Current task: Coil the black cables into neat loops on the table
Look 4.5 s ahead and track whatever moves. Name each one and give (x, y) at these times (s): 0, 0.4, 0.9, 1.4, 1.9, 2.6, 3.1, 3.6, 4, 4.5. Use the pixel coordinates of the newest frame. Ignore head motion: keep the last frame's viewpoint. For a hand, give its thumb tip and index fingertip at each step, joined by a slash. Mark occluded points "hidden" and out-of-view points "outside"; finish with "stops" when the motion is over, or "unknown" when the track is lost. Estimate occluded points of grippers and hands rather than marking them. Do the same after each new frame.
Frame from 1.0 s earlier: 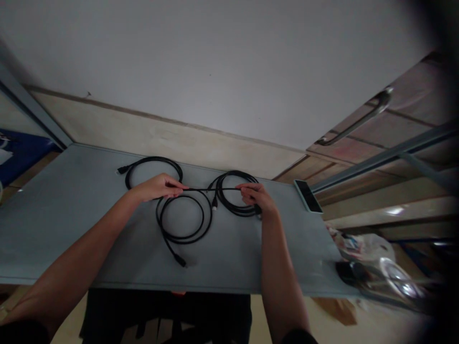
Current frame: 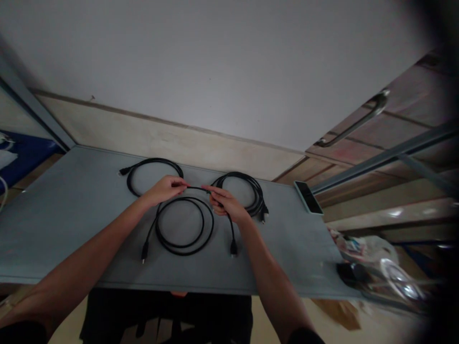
black cable: (186, 222) (189, 229) (188, 224) (193, 226) (194, 223) (201, 223) (195, 234) (201, 219) (197, 237) (202, 221)
left hand: (187, 188)/(191, 188) (194, 196)/(198, 194) (190, 193)/(194, 191) (185, 179)/(186, 174) (185, 175)/(186, 172) (189, 185)/(191, 183) (195, 193)/(199, 191) (194, 195)/(199, 192) (195, 194)/(199, 191) (197, 199)/(202, 193)
right hand: (211, 194)/(202, 187) (209, 195)/(203, 193) (248, 181)/(245, 181) (209, 198)/(208, 190) (204, 202)/(202, 194) (223, 186)/(219, 186) (212, 193)/(205, 189) unknown

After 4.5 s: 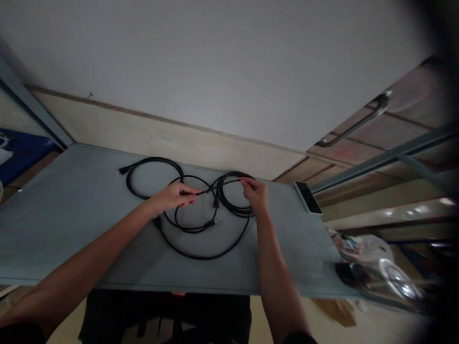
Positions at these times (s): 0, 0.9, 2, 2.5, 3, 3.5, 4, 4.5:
black cable: (203, 222) (199, 242) (204, 236) (209, 232) (206, 238) (206, 239) (207, 243) (209, 234)
left hand: (198, 199)/(203, 193) (205, 200)/(210, 193) (202, 202)/(208, 193) (204, 204)/(208, 201) (200, 193)/(205, 190) (194, 198)/(200, 193) (191, 194)/(195, 193) (195, 192)/(200, 189)
right hand: (240, 181)/(236, 180) (217, 191)/(213, 192) (214, 190)/(214, 189) (227, 185)/(226, 186) (231, 185)/(228, 184) (244, 181)/(242, 181) (209, 198)/(204, 196) (232, 182)/(228, 179)

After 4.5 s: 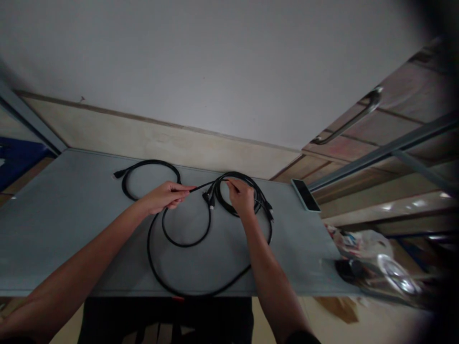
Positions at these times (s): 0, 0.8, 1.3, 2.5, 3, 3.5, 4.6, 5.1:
black cable: (207, 236) (210, 231) (210, 239) (224, 233) (223, 228) (221, 229) (222, 236) (225, 235)
left hand: (191, 194)/(197, 190) (177, 183)/(182, 179) (187, 186)/(192, 182) (188, 188)/(193, 192) (188, 187)/(190, 192) (188, 197)/(189, 201) (183, 206)/(183, 207) (181, 184)/(183, 186)
right hand: (228, 182)/(224, 180) (212, 195)/(211, 202) (207, 193)/(199, 186) (298, 193)/(289, 184) (256, 176)/(254, 174) (234, 181)/(243, 164) (216, 188)/(216, 177) (242, 177)/(239, 179)

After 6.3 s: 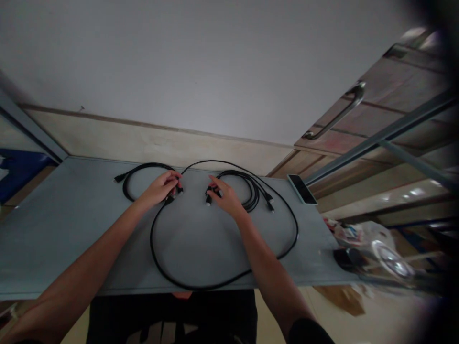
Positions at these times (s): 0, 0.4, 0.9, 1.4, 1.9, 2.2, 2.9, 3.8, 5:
black cable: (222, 226) (223, 227) (222, 228) (223, 230) (221, 231) (220, 230) (221, 231) (218, 222) (214, 234)
left hand: (179, 182)/(181, 178) (191, 193)/(192, 186) (194, 197)/(190, 183) (190, 205)/(193, 197) (191, 214)/(198, 210) (189, 224)/(194, 226) (176, 195)/(178, 194) (181, 179)/(182, 175) (189, 188)/(195, 185)
right hand: (210, 192)/(208, 177) (193, 213)/(190, 185) (188, 213)/(185, 190) (196, 197)/(195, 196) (201, 191)/(197, 186) (207, 188)/(206, 178) (228, 178)/(226, 177) (224, 179)/(224, 186) (206, 193)/(201, 190)

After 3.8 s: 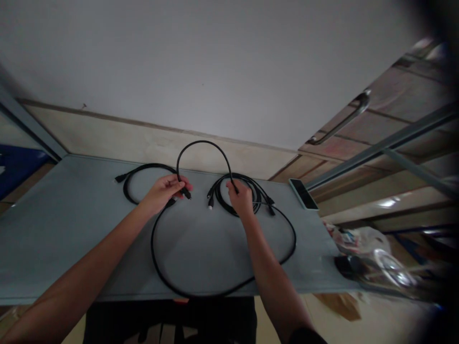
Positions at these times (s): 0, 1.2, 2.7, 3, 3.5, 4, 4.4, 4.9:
black cable: (221, 226) (217, 239) (213, 241) (212, 242) (211, 239) (211, 239) (210, 245) (203, 232)
left hand: (185, 182)/(185, 178) (192, 192)/(198, 188) (205, 208)/(204, 196) (203, 204)/(196, 208) (190, 184)/(188, 193) (198, 196)/(196, 201) (201, 203)/(197, 208) (185, 181)/(181, 193)
right hand: (227, 183)/(227, 190) (209, 197)/(204, 193) (200, 203)/(203, 204) (200, 204)/(201, 208) (213, 194)/(211, 195) (209, 197)/(204, 194) (201, 204)/(197, 207) (214, 199)/(216, 205)

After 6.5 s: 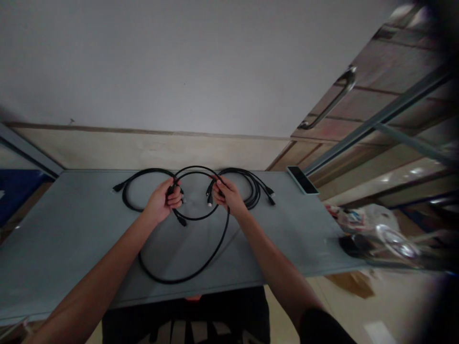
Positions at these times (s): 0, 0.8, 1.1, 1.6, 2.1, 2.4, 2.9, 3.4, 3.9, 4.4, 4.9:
black cable: (188, 222) (191, 228) (193, 218) (196, 217) (195, 226) (193, 217) (193, 221) (192, 224) (198, 219) (198, 230) (194, 241)
left hand: (175, 177)/(179, 185) (181, 180)/(177, 191) (165, 169)/(165, 182) (171, 175)/(171, 186) (185, 190)/(185, 192) (178, 180)/(174, 189) (180, 181)/(175, 190) (184, 187)/(181, 194) (184, 189)/(186, 188) (193, 195)/(196, 199) (202, 206)/(206, 202)
right hand: (215, 182)/(210, 179) (210, 187)/(213, 196) (213, 185)/(214, 192) (214, 183)/(214, 190) (203, 195)/(201, 201) (205, 192)/(205, 193) (209, 200)/(216, 207) (209, 208)/(213, 203) (212, 189)/(215, 174) (199, 205)/(201, 209) (193, 211)/(198, 182)

